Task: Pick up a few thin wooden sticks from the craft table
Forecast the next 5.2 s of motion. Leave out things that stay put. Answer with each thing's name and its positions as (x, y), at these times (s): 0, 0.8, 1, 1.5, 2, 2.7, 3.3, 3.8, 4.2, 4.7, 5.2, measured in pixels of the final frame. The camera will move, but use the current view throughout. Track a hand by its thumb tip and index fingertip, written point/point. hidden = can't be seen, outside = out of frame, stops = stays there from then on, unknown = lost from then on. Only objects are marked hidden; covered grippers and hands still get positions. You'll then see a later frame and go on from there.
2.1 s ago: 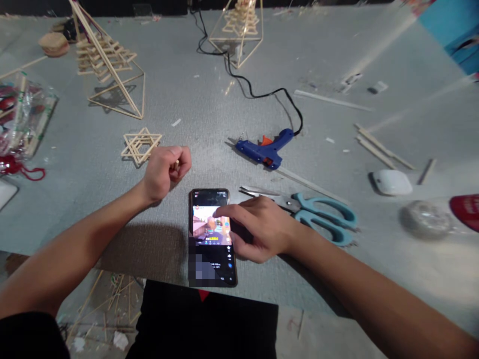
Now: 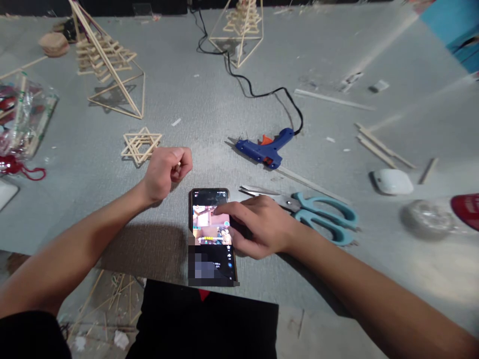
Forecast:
bunch of short wooden sticks: (178, 166) (179, 165) (179, 165) (179, 165) (174, 164) (175, 163) (171, 156) (167, 155) (160, 152) (159, 153) (156, 154)
left hand: (186, 154)/(178, 178) (184, 157)/(177, 178) (184, 157)/(177, 178) (185, 157)/(178, 178) (178, 147)/(178, 179) (184, 155)/(179, 177) (175, 139)/(175, 169) (193, 149)/(174, 173) (186, 151)/(171, 170) (182, 133)/(168, 169) (171, 132)/(173, 170)
right hand: (230, 228)/(215, 214) (230, 228)/(215, 214) (229, 228)/(215, 214) (230, 229)/(215, 214) (230, 239)/(212, 216) (233, 236)/(217, 220) (239, 230)/(224, 229) (245, 254)/(221, 252) (235, 228)/(217, 223) (235, 229)/(218, 224) (246, 226)/(222, 225)

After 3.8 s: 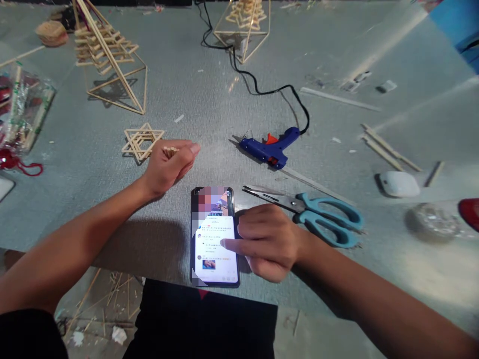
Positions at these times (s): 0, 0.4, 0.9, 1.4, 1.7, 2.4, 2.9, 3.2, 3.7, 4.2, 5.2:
bunch of short wooden sticks: (170, 152) (163, 149) (161, 150) (158, 151) (163, 151) (163, 151) (165, 157) (165, 154) (167, 146) (170, 160) (168, 165)
left hand: (197, 146)/(176, 171) (190, 148)/(173, 167) (186, 128)/(170, 167) (175, 128)/(176, 168) (148, 118)/(179, 164) (169, 125)/(164, 165) (175, 133)/(167, 164) (178, 136)/(169, 167) (182, 136)/(176, 164) (186, 139)/(167, 168) (170, 138)/(184, 170)
right hand: (250, 256)/(225, 253) (239, 229)/(220, 223) (238, 229)/(220, 224) (250, 227)/(225, 225) (238, 246)/(213, 237) (249, 225)/(226, 226) (241, 210)/(220, 204) (242, 209)/(220, 204) (240, 212)/(218, 208) (244, 213)/(217, 204) (239, 225)/(213, 217)

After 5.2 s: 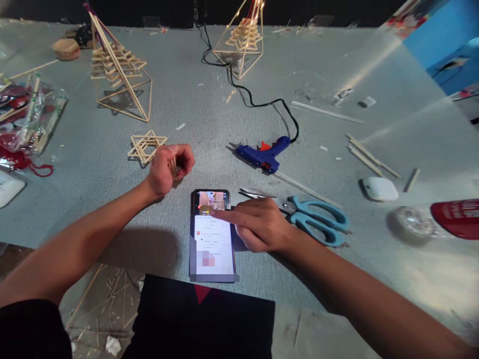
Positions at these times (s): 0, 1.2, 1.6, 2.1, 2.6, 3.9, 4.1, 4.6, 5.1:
bunch of short wooden sticks: (173, 167) (176, 166) (165, 158) (171, 162) (178, 171) (173, 165) (182, 176) (174, 167) (175, 168)
left hand: (176, 143)/(186, 172) (184, 152)/(177, 174) (169, 131)/(171, 161) (171, 138)/(178, 171) (185, 147)/(189, 176) (173, 137)/(185, 173) (194, 157)/(192, 183) (178, 141)/(187, 175) (181, 140)/(187, 172)
right hand: (236, 222)/(212, 216) (247, 227)/(232, 234) (236, 231)/(215, 227) (236, 224)/(213, 217) (239, 221)/(212, 210) (240, 219)/(218, 211) stops

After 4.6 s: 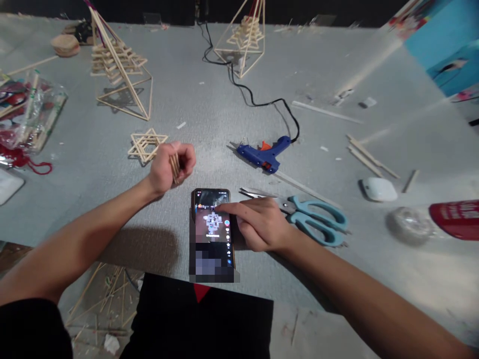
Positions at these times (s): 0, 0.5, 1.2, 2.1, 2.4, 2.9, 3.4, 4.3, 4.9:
bunch of short wooden sticks: (174, 166) (175, 166) (177, 169) (178, 172) stops
left hand: (178, 139)/(187, 173) (182, 138)/(188, 170) (186, 145)/(190, 174) (188, 150)/(191, 178) (189, 149)/(191, 178) (191, 149)/(191, 180) (192, 150)/(192, 180) stops

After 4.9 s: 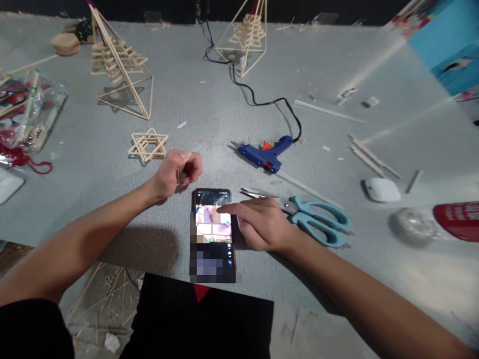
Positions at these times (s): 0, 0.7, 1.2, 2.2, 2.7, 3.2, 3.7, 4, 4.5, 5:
right hand: (239, 217)/(221, 213) (241, 218)/(221, 213) (240, 218)/(220, 214) (237, 218)/(219, 214) (238, 218)/(218, 213) (239, 219)/(221, 215) (239, 219)/(222, 216) (240, 218)/(231, 224) (235, 214)/(227, 213) (233, 212)/(224, 210)

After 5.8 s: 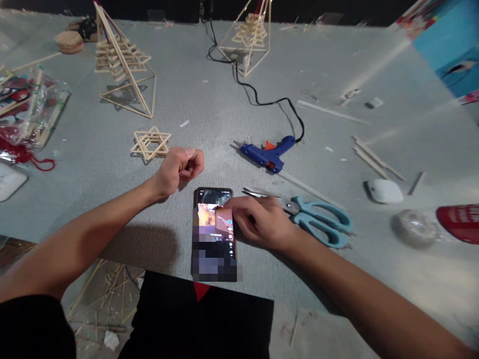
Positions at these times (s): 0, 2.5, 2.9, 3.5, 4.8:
bunch of short wooden sticks: (184, 168) hidden hidden (177, 151) (182, 156)
right hand: (234, 209)/(225, 207) (235, 204)/(223, 192) (235, 204)/(223, 195) (238, 206)/(226, 200) (237, 206)/(225, 203)

